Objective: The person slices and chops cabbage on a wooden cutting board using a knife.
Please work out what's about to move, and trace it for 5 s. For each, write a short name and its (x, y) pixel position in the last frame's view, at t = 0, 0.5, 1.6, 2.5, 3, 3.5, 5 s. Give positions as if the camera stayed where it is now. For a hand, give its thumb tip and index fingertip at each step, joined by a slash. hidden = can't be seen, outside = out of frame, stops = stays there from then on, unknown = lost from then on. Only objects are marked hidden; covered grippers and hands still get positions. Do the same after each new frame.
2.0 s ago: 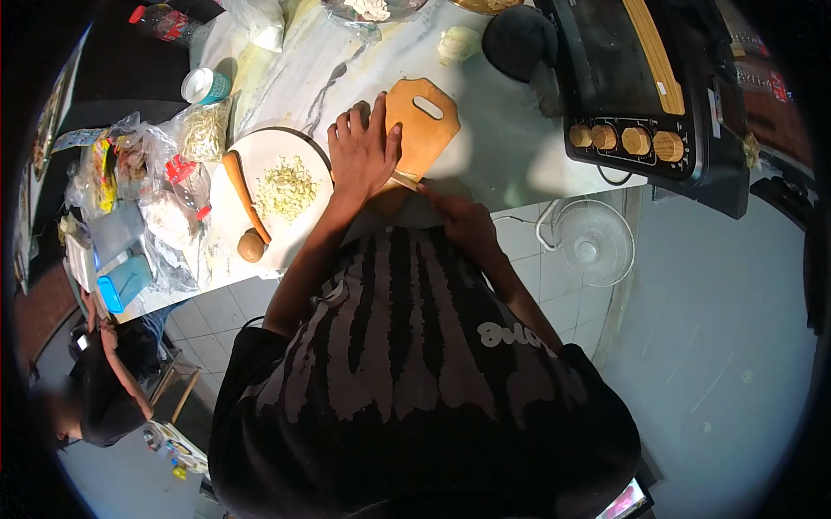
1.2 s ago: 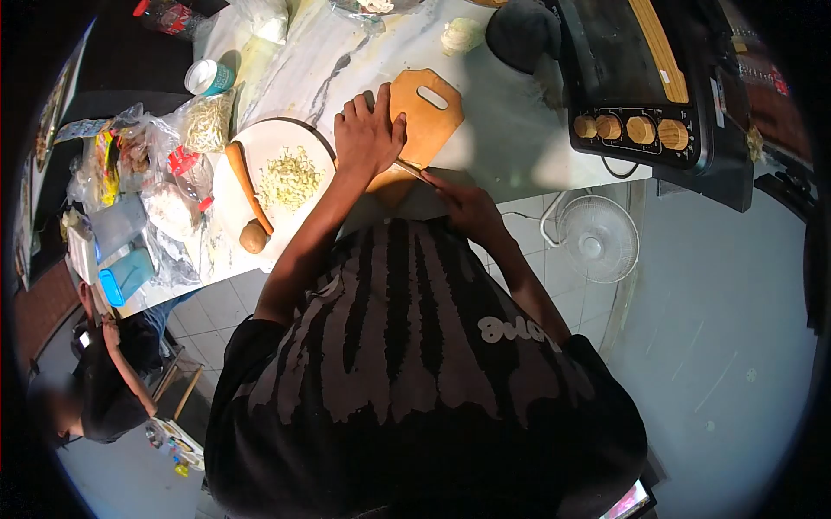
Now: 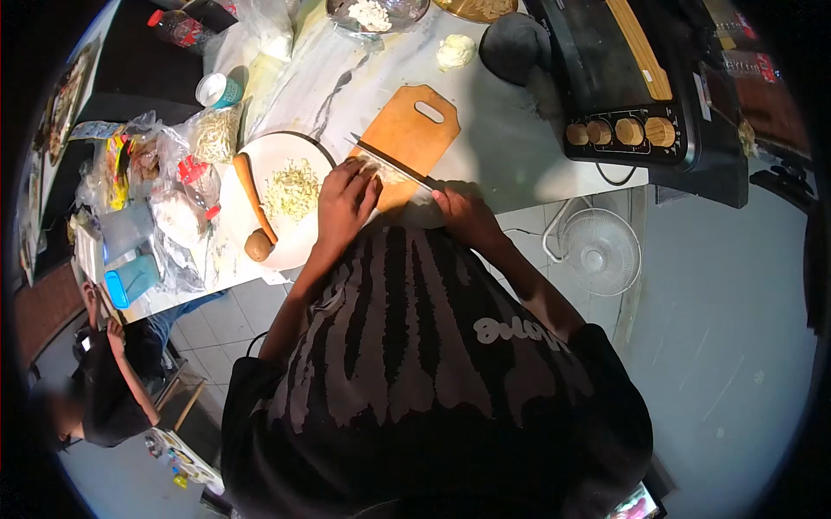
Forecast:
kitchen knife: (404, 170) (400, 166) (397, 163) (405, 170) (403, 171) (409, 173) (420, 147)
thin pale cabbage strip: (386, 169) (385, 169) (383, 168) (386, 170) (384, 169) (385, 169) (389, 151)
right hand: (431, 196)/(442, 195) (430, 190)/(443, 196) (424, 187)/(439, 195) (433, 193)/(449, 200) (427, 193)/(443, 193) (436, 195)/(450, 195) (457, 173)/(468, 183)

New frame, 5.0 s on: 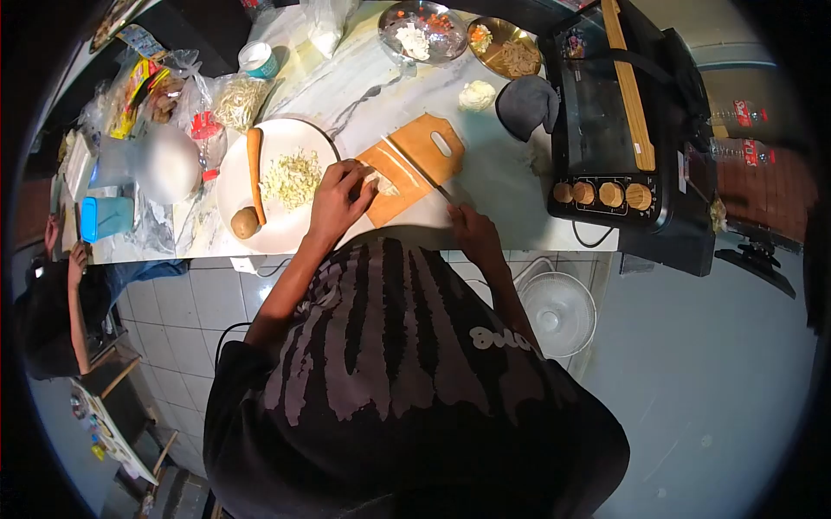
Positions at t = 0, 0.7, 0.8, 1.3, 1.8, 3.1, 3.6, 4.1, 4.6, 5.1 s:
kitchen knife: (423, 173) (401, 131) (405, 124) (439, 159) (435, 173) (431, 177) stops
thin pale cabbage strip: (399, 166) (405, 163) (403, 161) (420, 163) (422, 160) (421, 164) stops
left hand: (372, 180)/(369, 165) (381, 161)/(382, 151) (380, 161)/(380, 151) (423, 165)/(423, 155) (422, 165)/(422, 159) (420, 164)/(420, 158) (419, 166)/(419, 161) stops
right hand: (451, 203)/(457, 216) (428, 165)/(438, 160) (431, 161)/(441, 155) (449, 208)/(450, 194) (444, 225)/(445, 198) (439, 228)/(437, 204) stops

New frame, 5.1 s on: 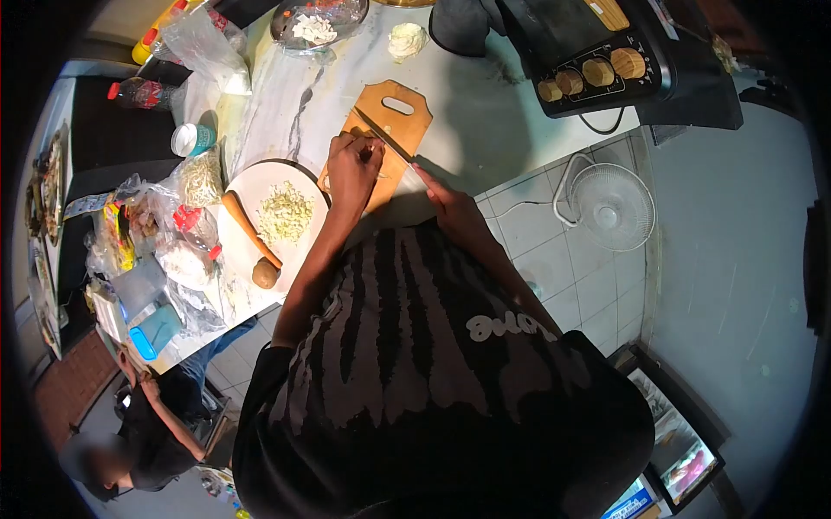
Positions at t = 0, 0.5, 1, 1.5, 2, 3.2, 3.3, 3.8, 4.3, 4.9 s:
thin pale cabbage strip: (378, 141) (374, 146) (368, 150) (366, 151) stops

